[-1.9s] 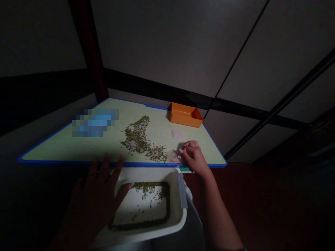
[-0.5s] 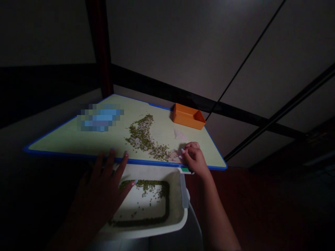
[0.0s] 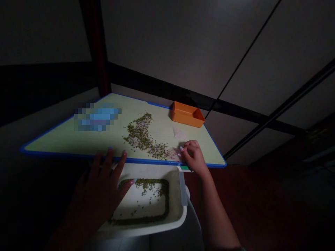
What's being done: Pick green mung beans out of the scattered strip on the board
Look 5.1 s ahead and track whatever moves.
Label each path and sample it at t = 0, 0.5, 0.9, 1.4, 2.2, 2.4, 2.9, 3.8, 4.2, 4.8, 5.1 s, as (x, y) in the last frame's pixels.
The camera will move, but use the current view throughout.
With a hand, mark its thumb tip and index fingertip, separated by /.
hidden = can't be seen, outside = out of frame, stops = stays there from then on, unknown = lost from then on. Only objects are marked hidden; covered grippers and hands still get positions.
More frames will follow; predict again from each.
clear pink protractor: (175, 153) (174, 154) (172, 154) (173, 153) (172, 154) (172, 154) (171, 153) (168, 155) (164, 153) (164, 146) (167, 145)
right hand: (181, 148)/(183, 156) (181, 148)/(182, 155) (179, 148)/(181, 155) (179, 148)/(181, 155) (177, 149)/(179, 155) (178, 148)/(179, 155) (176, 149)/(177, 154) (174, 150)/(175, 156) (169, 149)/(171, 155) (169, 141)/(170, 146) (172, 140)/(173, 145)

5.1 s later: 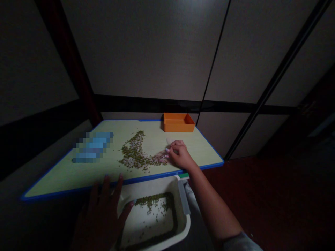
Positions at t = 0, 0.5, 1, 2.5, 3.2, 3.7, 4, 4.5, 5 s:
clear pink protractor: (163, 158) (161, 158) (162, 155) (182, 147) (174, 161) (182, 153) (185, 152) (180, 152) (177, 152)
left hand: (127, 201)/(122, 178) (128, 201)/(123, 178) (129, 198)/(122, 177) (124, 200)/(118, 180) (124, 198)/(119, 178) (125, 199)/(118, 180) (124, 199)/(117, 180) stops
right hand: (167, 151)/(169, 156) (166, 151)/(167, 156) (168, 147)/(169, 153) (190, 142)/(187, 149) (178, 155)/(179, 161) (188, 149)/(188, 154) (190, 150)/(189, 154) (185, 149)/(184, 154) (184, 150)/(183, 153)

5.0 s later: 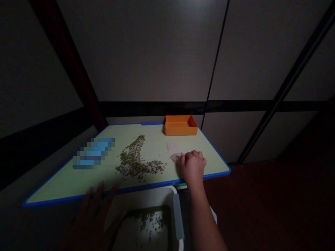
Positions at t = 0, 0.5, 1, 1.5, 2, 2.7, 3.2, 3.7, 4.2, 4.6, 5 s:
clear pink protractor: (177, 158) (177, 156) (165, 158) (174, 162) (179, 158) (179, 156) (171, 164) (168, 158) (159, 163) (158, 165) (161, 163)
right hand: (184, 156)/(183, 160) (183, 154)/(183, 157) (172, 154)/(172, 158) (180, 157)/(181, 164) (185, 155)/(185, 160) (184, 154)/(183, 158) (177, 159)/(177, 164) (169, 156)/(171, 159) (161, 161)/(163, 164) (162, 162)/(164, 166) (166, 159)/(168, 164)

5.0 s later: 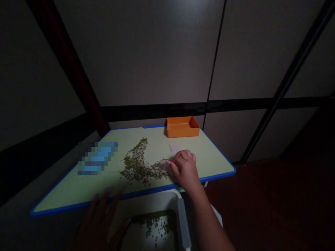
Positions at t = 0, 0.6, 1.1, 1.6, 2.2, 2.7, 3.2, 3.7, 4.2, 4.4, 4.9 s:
clear pink protractor: (165, 165) (187, 153) (172, 156) (172, 159) (177, 163) (180, 160) (187, 154) (177, 158) (173, 160) (177, 160) (180, 156)
right hand: (170, 161)/(172, 166) (195, 153)/(193, 159) (180, 158)/(181, 168) (180, 160)/(180, 172) (188, 162)/(188, 178) (188, 157)/(189, 170) (194, 152)/(195, 164) (183, 158)/(185, 168) (179, 160)/(182, 171) (181, 159)/(183, 170) (186, 155)/(188, 167)

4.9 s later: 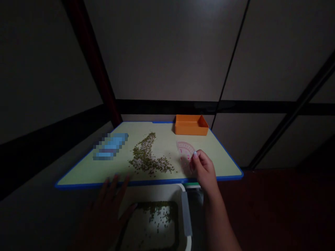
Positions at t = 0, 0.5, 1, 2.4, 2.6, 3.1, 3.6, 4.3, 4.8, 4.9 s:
clear pink protractor: (186, 152) (191, 167) (184, 168) (179, 168) (176, 171) (184, 164) (182, 165) (181, 168) stops
right hand: (193, 151)/(193, 163) (196, 161)/(193, 166) (189, 162)/(187, 169) (185, 162)/(183, 168) (182, 163)/(181, 171) (191, 159)/(188, 164) (188, 160)/(185, 164) (187, 162)/(185, 167) stops

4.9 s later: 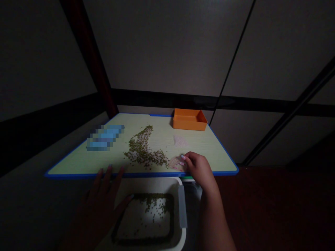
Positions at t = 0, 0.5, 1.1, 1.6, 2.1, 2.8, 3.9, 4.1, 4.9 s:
clear pink protractor: (177, 163) (179, 160) (180, 158) (187, 156) (184, 157) (175, 165) (178, 163) (183, 160) (177, 157)
right hand: (184, 157)/(181, 163) (185, 156)/(183, 160) (188, 155)/(187, 158) (194, 153)/(192, 156) (191, 154)/(189, 156) (183, 159)/(180, 163) (186, 157)/(184, 163) (190, 155)/(187, 160) (184, 153)/(182, 157)

